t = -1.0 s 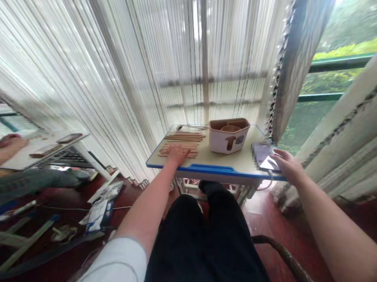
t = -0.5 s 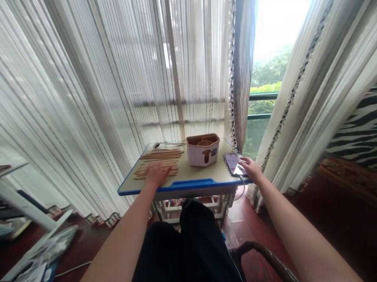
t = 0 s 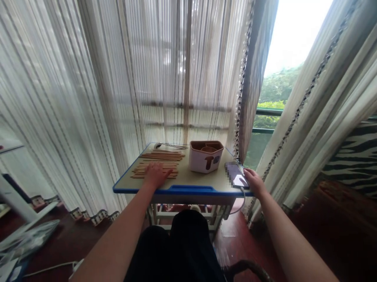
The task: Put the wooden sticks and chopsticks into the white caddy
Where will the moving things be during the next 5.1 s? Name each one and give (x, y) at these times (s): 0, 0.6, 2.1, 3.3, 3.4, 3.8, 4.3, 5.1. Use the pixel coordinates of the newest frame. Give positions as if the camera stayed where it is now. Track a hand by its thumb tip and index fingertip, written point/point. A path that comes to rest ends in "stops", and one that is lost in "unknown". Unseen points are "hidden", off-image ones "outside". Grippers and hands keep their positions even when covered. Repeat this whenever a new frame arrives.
wooden chopstick: hidden hidden (174, 168) (183, 163) (184, 164) (184, 155) (199, 124) (200, 129)
left hand: (172, 170)/(163, 164) (167, 172)/(166, 167) (167, 170)/(167, 168) (166, 169)/(167, 164) (166, 169)/(167, 166) (171, 163)/(173, 165) (192, 141)/(193, 142) (195, 150)/(192, 143)
right hand: (245, 171)/(243, 170) (180, 174)/(179, 169) (184, 167)/(183, 168) (197, 161)/(196, 162) (197, 161)/(197, 162) (197, 145)/(197, 142) (205, 106)/(204, 102) (205, 111)/(204, 108)

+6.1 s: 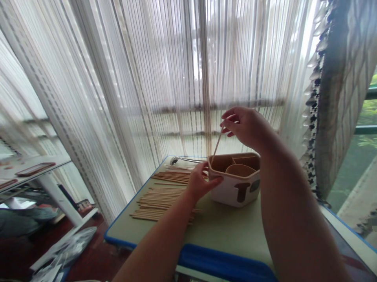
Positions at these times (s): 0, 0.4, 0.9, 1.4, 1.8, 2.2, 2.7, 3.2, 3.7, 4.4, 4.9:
wooden chopstick: (217, 143) (217, 154) (212, 160) (211, 159) (210, 157) stops
wooden chopstick: hidden hidden hidden hidden hidden hidden hidden hidden hidden (168, 190) (191, 173)
left hand: (219, 178)/(212, 164) (222, 178)/(216, 165) (222, 178)/(216, 164) (222, 178)/(215, 163) (220, 174)/(214, 161) (220, 174)/(214, 161) (219, 175)/(212, 162) (187, 172)/(184, 162) (144, 196)/(145, 190) (151, 200)/(150, 197) (145, 196)/(147, 192)
right hand: (220, 122)/(222, 122) (217, 135)/(217, 135) (211, 143)/(209, 144) (209, 144)/(207, 142) (206, 144)/(205, 143) (206, 143)/(206, 141) (215, 140)/(215, 137) (212, 142)/(213, 136) (187, 197)/(182, 192) (188, 199)/(188, 203) (203, 145)/(201, 146)

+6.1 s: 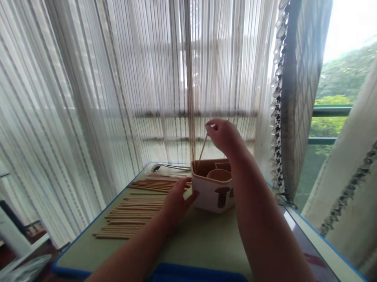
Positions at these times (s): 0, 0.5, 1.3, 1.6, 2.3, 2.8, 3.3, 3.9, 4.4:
wooden chopstick: (202, 152) (198, 162) hidden hidden (219, 165) stops
wooden chopstick: hidden hidden hidden hidden hidden hidden (146, 202) (174, 186) (221, 159)
left hand: (195, 193)/(192, 180) (194, 194)/(192, 182) (179, 192)/(182, 188) (129, 191)/(131, 190) (108, 200)/(110, 200) (110, 202)/(113, 204) (118, 200)/(118, 200) (128, 190)/(127, 193) (127, 190)/(127, 194)
right hand: (208, 127)/(204, 127) (197, 151)/(196, 151) (170, 140)/(161, 131) (153, 173)/(157, 187) (170, 209)/(170, 211) (170, 207)/(171, 210) (170, 209)/(171, 212) (184, 167)/(189, 171) (228, 102)/(231, 111)

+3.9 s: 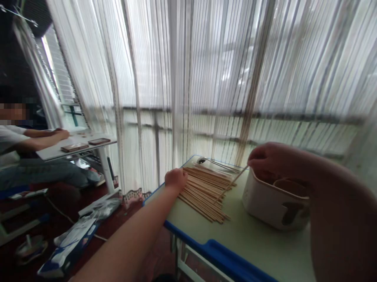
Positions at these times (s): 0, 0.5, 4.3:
wooden chopstick: (234, 181) (312, 167) (236, 163)
right hand: (248, 166)/(252, 171) (338, 104)/(341, 114) (243, 155)/(243, 156)

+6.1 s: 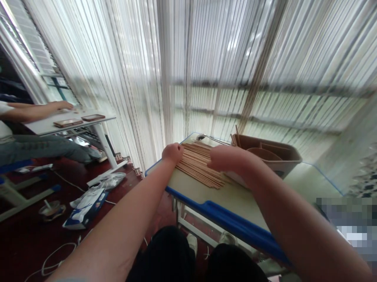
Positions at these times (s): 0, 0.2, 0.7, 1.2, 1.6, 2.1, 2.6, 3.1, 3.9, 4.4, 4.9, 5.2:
wooden chopstick: (197, 160) (212, 147) outside (261, 122) (241, 133) hidden hidden hidden hidden hidden hidden hidden
wooden chopstick: hidden hidden hidden hidden hidden hidden hidden (206, 168) (256, 96) (270, 103) (245, 137) (242, 136)
left hand: (180, 147)/(179, 150) (181, 145)/(180, 149) (184, 146)/(183, 151) (188, 145)/(186, 152) (188, 145)/(186, 152) (185, 143)/(184, 150) (181, 143)/(181, 150) (177, 141)/(178, 148) (181, 143)/(179, 150) stops
right hand: (212, 162)/(215, 164) (224, 140)/(219, 139) outside (274, 100)/(270, 110) (242, 120)/(241, 124) (201, 155)/(201, 153) (205, 167)/(203, 171) (206, 168)/(198, 169) (251, 96)/(249, 102) (263, 105)/(261, 111) (248, 121)/(246, 126) (242, 119)/(241, 123)

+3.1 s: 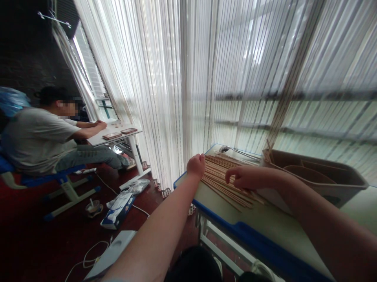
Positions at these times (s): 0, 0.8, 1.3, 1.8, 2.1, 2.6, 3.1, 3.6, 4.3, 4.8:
wooden chopstick: (236, 185) (295, 114) (313, 120) (281, 154) (278, 154) hidden hidden hidden hidden hidden
wooden chopstick: hidden hidden hidden hidden hidden hidden hidden (227, 181) (305, 124) (288, 153)
left hand: (202, 154)/(202, 160) (206, 156)/(204, 163) (206, 157)/(203, 164) (206, 157)/(203, 163) (206, 157)/(204, 163) (205, 157)/(203, 162) (203, 158)/(202, 162) (203, 158)/(202, 162) (212, 159)/(207, 161) (226, 173)/(218, 166)
right hand: (236, 185)/(227, 184) (289, 115)/(286, 120) (303, 122)/(300, 127) (284, 137)/(281, 142) (277, 135)/(276, 139) (232, 183)/(231, 182) (229, 184)/(230, 187) (230, 183)/(222, 178) (284, 134)/(284, 148) (279, 136)/(286, 148)

